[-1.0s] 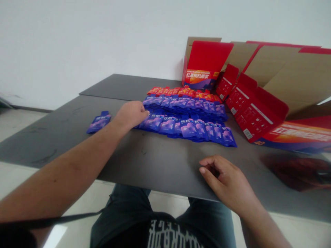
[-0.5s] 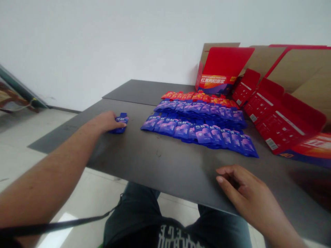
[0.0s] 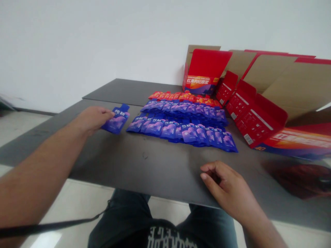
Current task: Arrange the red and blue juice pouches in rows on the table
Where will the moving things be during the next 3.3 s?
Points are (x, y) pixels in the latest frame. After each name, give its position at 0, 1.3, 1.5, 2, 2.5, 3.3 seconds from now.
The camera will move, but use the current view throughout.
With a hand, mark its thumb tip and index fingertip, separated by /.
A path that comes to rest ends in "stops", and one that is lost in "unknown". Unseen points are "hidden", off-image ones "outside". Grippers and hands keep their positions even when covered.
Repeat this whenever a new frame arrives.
right hand: (204, 173)/(202, 173) (205, 173)/(201, 173) (204, 173)/(201, 173) (189, 158)/(184, 151) (181, 159)/(175, 151) (182, 165)/(176, 156)

